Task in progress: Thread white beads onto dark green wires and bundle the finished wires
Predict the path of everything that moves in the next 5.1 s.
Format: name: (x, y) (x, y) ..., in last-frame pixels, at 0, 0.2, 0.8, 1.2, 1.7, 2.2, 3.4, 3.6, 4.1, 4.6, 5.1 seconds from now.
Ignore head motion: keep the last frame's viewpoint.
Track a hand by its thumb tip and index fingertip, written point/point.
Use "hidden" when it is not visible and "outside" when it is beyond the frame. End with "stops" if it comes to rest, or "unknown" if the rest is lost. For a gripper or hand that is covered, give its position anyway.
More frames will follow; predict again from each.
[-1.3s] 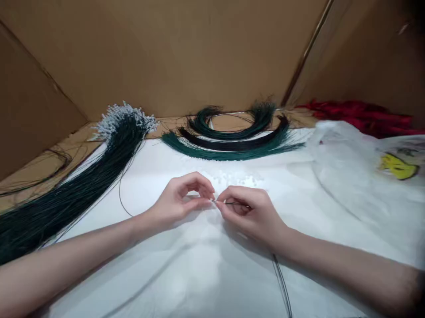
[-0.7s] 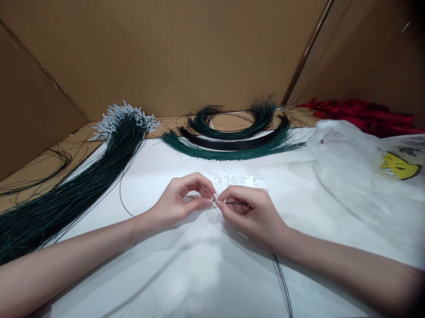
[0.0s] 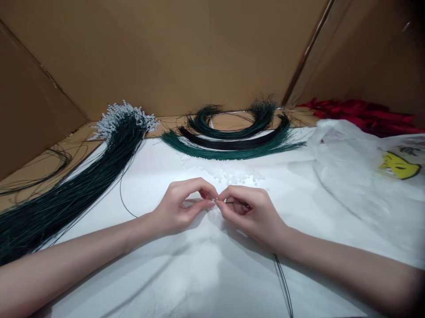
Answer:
small bunch of dark green wires: (277, 263) (277, 262) (278, 262) (278, 262) (277, 262) (279, 255) stops
left hand: (214, 203)/(215, 201) (214, 202)/(215, 199) (213, 199)/(214, 192) (211, 198)/(213, 193) (213, 185)/(211, 187) (211, 192)/(206, 186) (213, 196)/(210, 185) (213, 196)/(211, 186) (215, 197)/(210, 189) (214, 198)/(209, 191) (214, 201)/(210, 192)
right hand: (221, 206)/(221, 210) (221, 202)/(221, 206) (222, 201)/(222, 199) (226, 205)/(222, 209) (220, 204)/(224, 211) (220, 197)/(222, 205) (223, 197)/(225, 204) (223, 197)/(225, 205) (222, 198)/(225, 205) (222, 199)/(225, 206) (221, 202)/(224, 210)

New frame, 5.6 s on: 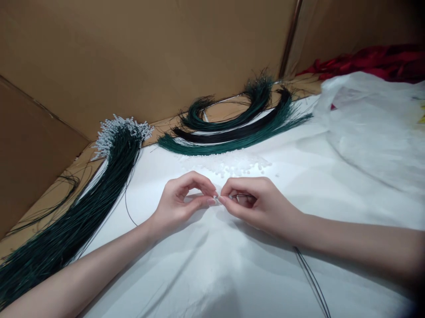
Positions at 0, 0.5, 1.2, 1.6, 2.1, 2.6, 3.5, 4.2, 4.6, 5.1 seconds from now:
left hand: (216, 201)/(213, 192) (215, 200)/(213, 191) (215, 201)/(212, 192) (216, 202)/(217, 196) (215, 202)/(222, 197) (215, 201)/(222, 195) (218, 203)/(222, 195) (212, 202)/(219, 193) (212, 203)/(221, 196) (211, 204)/(217, 193)

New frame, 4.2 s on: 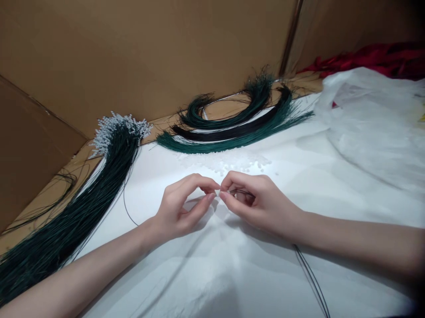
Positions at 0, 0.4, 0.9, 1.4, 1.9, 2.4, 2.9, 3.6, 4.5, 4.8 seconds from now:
small white bead: hidden hidden hidden hidden hidden hidden (200, 185) (211, 195) stops
left hand: (211, 200)/(219, 191) (212, 201)/(221, 194) (210, 202)/(217, 191) (214, 201)/(216, 185) (212, 201)/(215, 188) (206, 187)/(205, 175) (200, 184)/(196, 186) (213, 198)/(207, 187) stops

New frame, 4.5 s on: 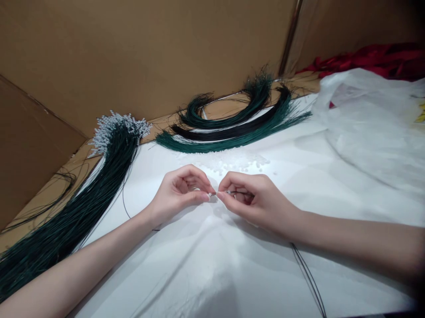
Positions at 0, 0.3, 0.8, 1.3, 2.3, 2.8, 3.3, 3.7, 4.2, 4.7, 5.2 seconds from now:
small white bead: (210, 195) (210, 195) (211, 197) (211, 195) (213, 195) (215, 195) (216, 194) (216, 195) (217, 192) (219, 193) hidden
left hand: (212, 198)/(207, 187) (212, 199)/(207, 187) (212, 200)/(208, 188) (212, 198)/(209, 185) (214, 199)/(210, 188) (214, 199)/(212, 188) (215, 198)/(214, 190) (214, 198)/(214, 188) (215, 200)/(215, 189) (216, 198)/(217, 185) (213, 198)/(215, 187)
right hand: (223, 197)/(225, 202) (222, 200)/(225, 205) (221, 200)/(224, 205) (222, 200)/(224, 206) (224, 199)/(227, 207) (224, 200)/(226, 206) (224, 199)/(226, 206) (225, 200)/(225, 206) (224, 197)/(224, 198) (227, 194)/(224, 193) (226, 199)/(222, 201)

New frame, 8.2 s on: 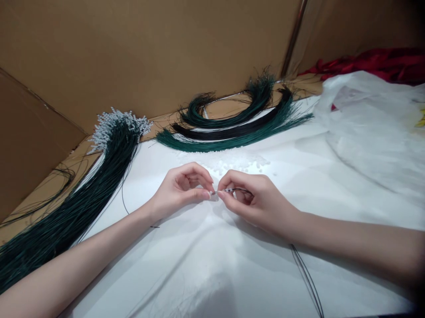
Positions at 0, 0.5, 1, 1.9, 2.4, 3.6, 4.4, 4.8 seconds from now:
small white bead: (211, 193) (213, 195) (215, 194) (215, 192) (222, 190) hidden hidden hidden
left hand: (212, 196)/(209, 184) (214, 198)/(212, 187) (213, 195)/(211, 186) (213, 194)/(213, 188) (214, 191)/(213, 185) (187, 164)/(191, 164) (193, 164)/(194, 164) (191, 162)/(192, 165)
right hand: (223, 196)/(223, 199) (224, 199)/(223, 203) (223, 199)/(224, 203) (223, 197)/(222, 198) (221, 197)/(223, 194) (225, 198)/(230, 205) (225, 200)/(225, 203) (224, 198)/(224, 203)

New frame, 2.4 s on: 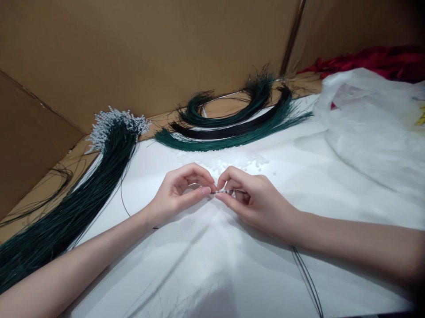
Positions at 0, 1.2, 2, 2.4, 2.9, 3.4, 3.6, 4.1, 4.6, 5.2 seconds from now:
small white bead: hidden hidden hidden (193, 162) (209, 183) (210, 189) stops
left hand: (213, 191)/(212, 185) (186, 164)/(190, 163) (192, 163)/(193, 163) (190, 162)/(191, 164) (208, 179)/(210, 182) (210, 187)/(210, 189) (212, 191)/(209, 190) (211, 192)/(211, 188) (212, 194)/(212, 181) (212, 195)/(213, 180)
right hand: (220, 196)/(222, 193) (224, 198)/(230, 205) (224, 199)/(224, 203) stops

